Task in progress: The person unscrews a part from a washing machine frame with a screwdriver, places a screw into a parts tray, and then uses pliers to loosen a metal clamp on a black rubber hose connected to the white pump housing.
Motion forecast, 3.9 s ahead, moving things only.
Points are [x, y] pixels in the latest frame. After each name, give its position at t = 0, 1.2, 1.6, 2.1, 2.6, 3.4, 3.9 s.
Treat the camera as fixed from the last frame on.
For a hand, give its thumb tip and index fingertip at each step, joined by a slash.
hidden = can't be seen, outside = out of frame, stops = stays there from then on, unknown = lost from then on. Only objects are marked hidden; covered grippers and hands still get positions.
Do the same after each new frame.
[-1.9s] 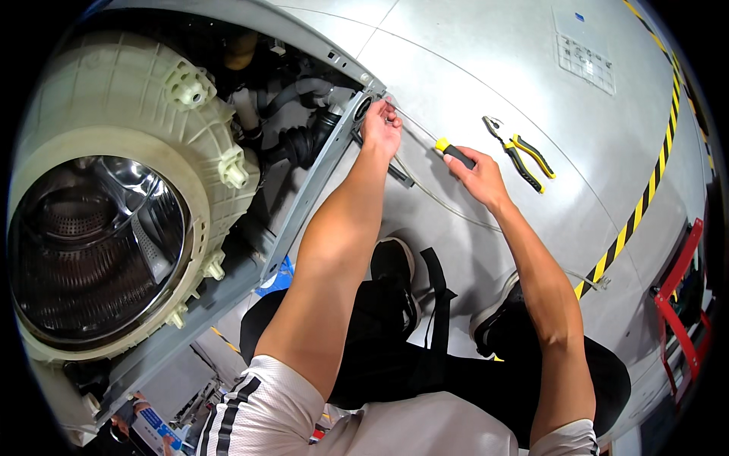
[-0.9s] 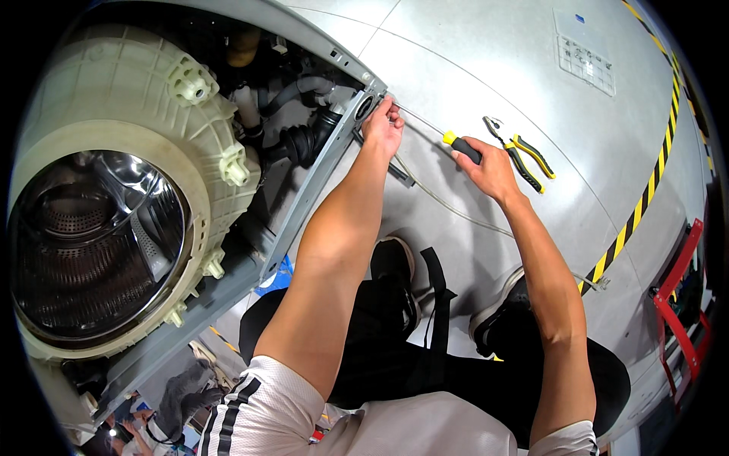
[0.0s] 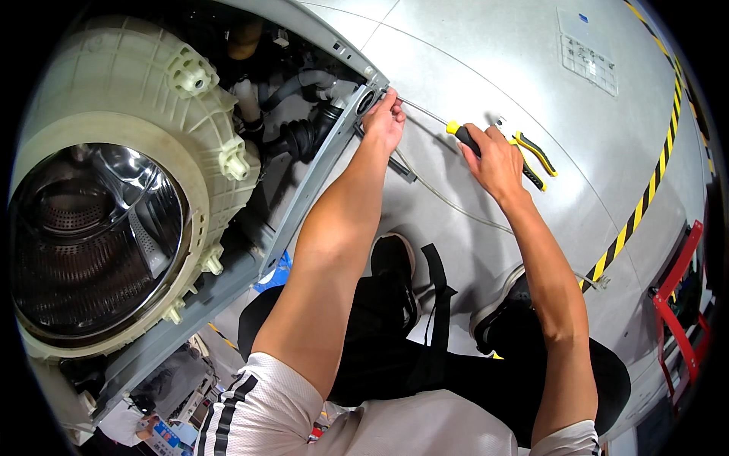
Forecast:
yellow and black screwdriver: [454, 129] [453, 115] [452, 107] [449, 107] [447, 113] [452, 118] [478, 149]
small silver screws: hidden [391, 108] [391, 104] [394, 103] [397, 103] [396, 97] [411, 110]
left hand: [390, 90]/[395, 94] [381, 89]/[388, 90] [379, 89]/[384, 87] [378, 92]/[387, 86] [380, 90]/[386, 85] [382, 91]/[388, 87] [399, 97]/[410, 93]
right hand: [463, 148]/[466, 127] [468, 132]/[469, 119] [485, 107]/[489, 106] [473, 124]/[476, 98] [472, 132]/[475, 98] [489, 151]/[469, 119] [497, 177]/[491, 151]

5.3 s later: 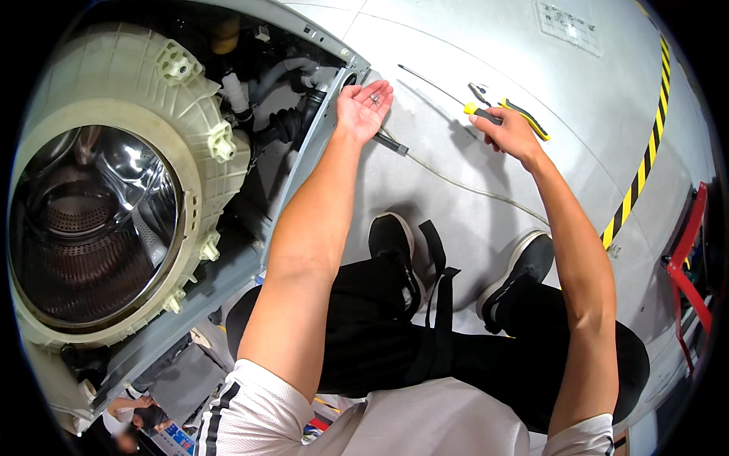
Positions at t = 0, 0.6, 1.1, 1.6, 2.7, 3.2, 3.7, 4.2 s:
yellow and black screwdriver: [470, 109] [478, 129] [478, 132] [476, 121] stops
small silver screws: [375, 99] [418, 95] [423, 98] [456, 118] [474, 103] [468, 103] [474, 110] [452, 106]
left hand: [359, 87]/[379, 83] [401, 71]/[429, 80] [410, 77]/[431, 85] [446, 88]/[462, 108] [430, 57]/[471, 78] [426, 56]/[471, 80] [425, 61]/[466, 83] [421, 64]/[459, 91]
right hand: [471, 120]/[481, 130] [490, 149]/[496, 136] [479, 136]/[486, 120] [451, 122]/[460, 118] [483, 97]/[474, 96] [477, 94]/[465, 95] [494, 75]/[465, 92] [478, 55]/[437, 96]

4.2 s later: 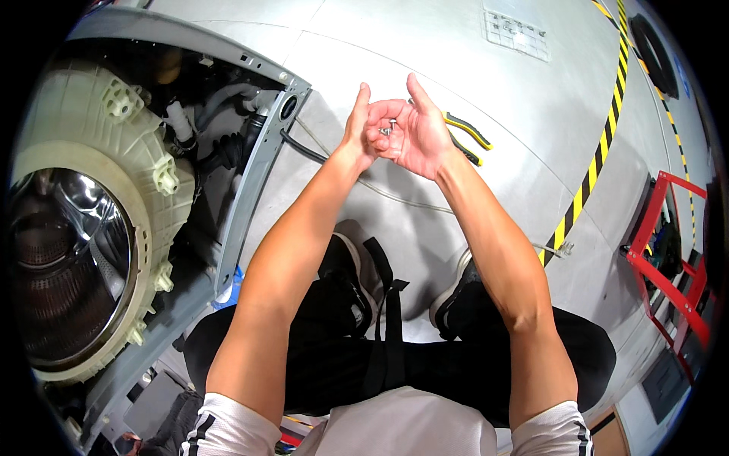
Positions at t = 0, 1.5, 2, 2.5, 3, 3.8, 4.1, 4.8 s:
small silver screws: [387, 128] hidden hidden [555, 72] [556, 64] [538, 36] stops
left hand: [360, 84]/[399, 109] [412, 96]/[416, 104] [445, 96]/[429, 58] [440, 111]/[429, 61] [437, 110]/[425, 60] [437, 107]/[428, 65] [437, 113]/[426, 64] [439, 112]/[430, 62]
right hand: [415, 74]/[371, 119] [421, 100]/[399, 96] [529, 93]/[523, 93] [534, 84]/[532, 82] [537, 76]/[537, 76] [530, 46]/[530, 45] [533, 45]/[530, 43] [531, 38]/[529, 40]

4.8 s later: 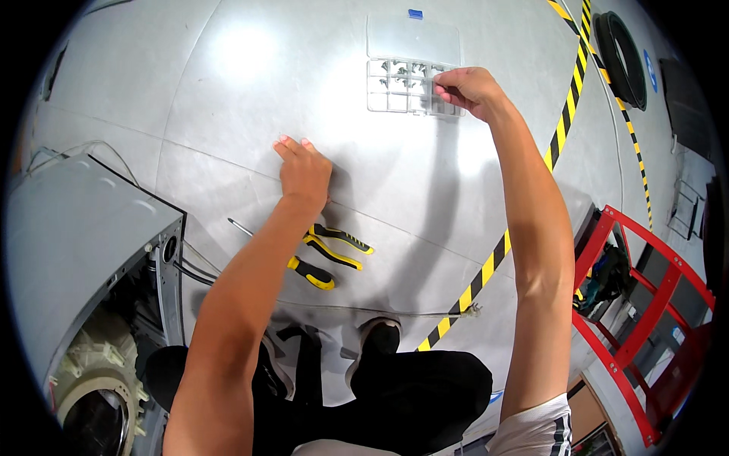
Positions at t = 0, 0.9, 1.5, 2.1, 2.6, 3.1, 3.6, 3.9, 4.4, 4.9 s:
small silver screws: [440, 87] [419, 119] [412, 172] [405, 177] [448, 90] [438, 86] [452, 83] [452, 83] hidden hidden
left hand: [319, 201]/[303, 141] [319, 201]/[304, 140] [319, 200]/[302, 140] [318, 199]/[302, 138] [320, 197]/[305, 142] [317, 186]/[307, 145] [321, 188]/[314, 145] [292, 196]/[290, 151] [247, 331]/[242, 314] [172, 274]/[157, 261]
right hand: [439, 79]/[437, 83] [430, 106]/[417, 111] [408, 178]/[402, 164] [407, 179]/[393, 166] [447, 92]/[445, 82] [452, 88]/[442, 80] [458, 172]/[455, 156] [400, 293]/[407, 288] [348, 317]/[343, 318] [343, 324]/[344, 320]

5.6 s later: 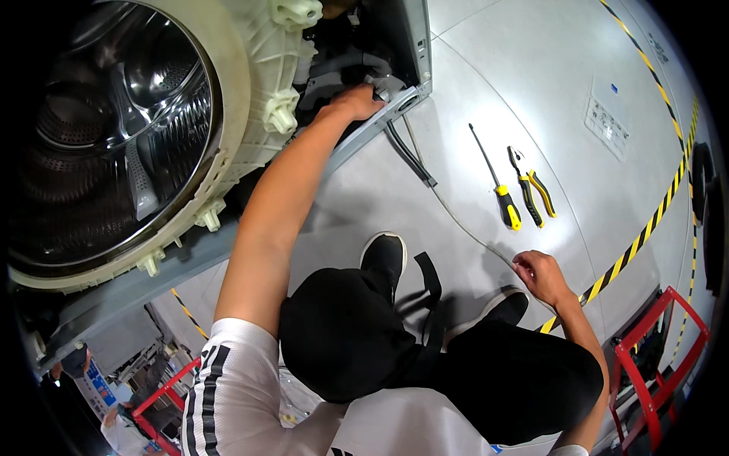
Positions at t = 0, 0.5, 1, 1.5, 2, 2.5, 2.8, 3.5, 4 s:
white drain pump housing: [385, 87] [380, 75] [387, 69] [392, 76] [388, 74] [390, 71] [393, 73] [378, 62] [387, 72]
thin black drain tube: [410, 157] [410, 145] [403, 135] [400, 137] [398, 138] [391, 130] [396, 115] [384, 106] [384, 110]
thick black rubber hose with clamp: [354, 98] [366, 85] [357, 83] [360, 94] [358, 92] [359, 92] [358, 93] [351, 104] [354, 109]
left hand: [387, 104]/[374, 89] [383, 82]/[365, 79] [376, 75]/[366, 77] [373, 87]/[363, 80] [373, 83]/[367, 78] [372, 81]/[368, 77] [371, 86]/[367, 81] [351, 74]/[358, 75] [361, 97]/[358, 81]
right hand: [519, 268]/[520, 264] [517, 265]/[517, 260] [516, 261]/[517, 257] [513, 259]/[514, 254] [511, 219]/[509, 210] [399, 127]/[403, 106] [383, 121]/[382, 111] [372, 117]/[383, 100] [382, 118]/[389, 115]

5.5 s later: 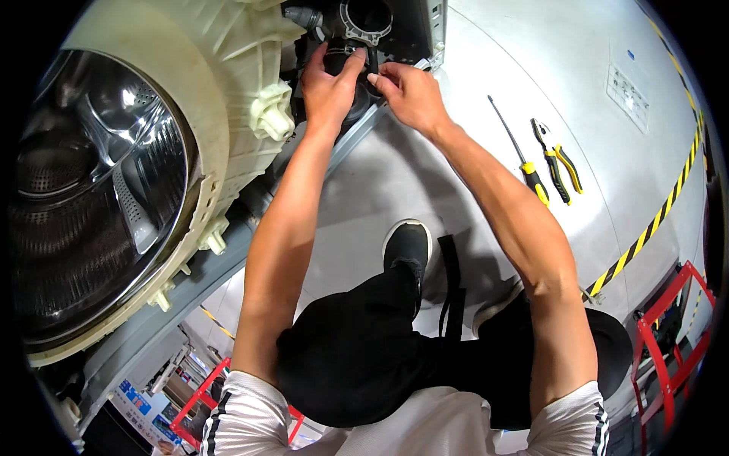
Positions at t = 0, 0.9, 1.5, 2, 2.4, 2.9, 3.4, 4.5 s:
white drain pump housing: [362, 16] [353, 18] [353, 24] [362, 21] [380, 35] [390, 72] [407, 99] [405, 84]
thin black drain tube: [374, 68] [374, 56] [368, 78] [400, 128] [409, 141] [381, 185] [346, 184] [353, 175]
thick black rubber hose with clamp: [339, 64] [335, 66] [332, 73] [338, 66] [341, 73] [347, 101] [360, 117] [364, 108]
left hand: [360, 52]/[338, 47] [359, 56]/[334, 48] [355, 58]/[334, 46] [361, 56]/[332, 44] [364, 71]/[340, 51] [364, 106]/[353, 78] [376, 128]/[371, 94] [379, 126]/[360, 82]
right hand: [371, 77]/[379, 79] [378, 78]/[380, 74] [364, 87]/[373, 84] [385, 99]/[384, 117] [397, 117]/[383, 136] [379, 172]/[380, 185] [430, 126]/[433, 114] [494, 124]/[501, 107]

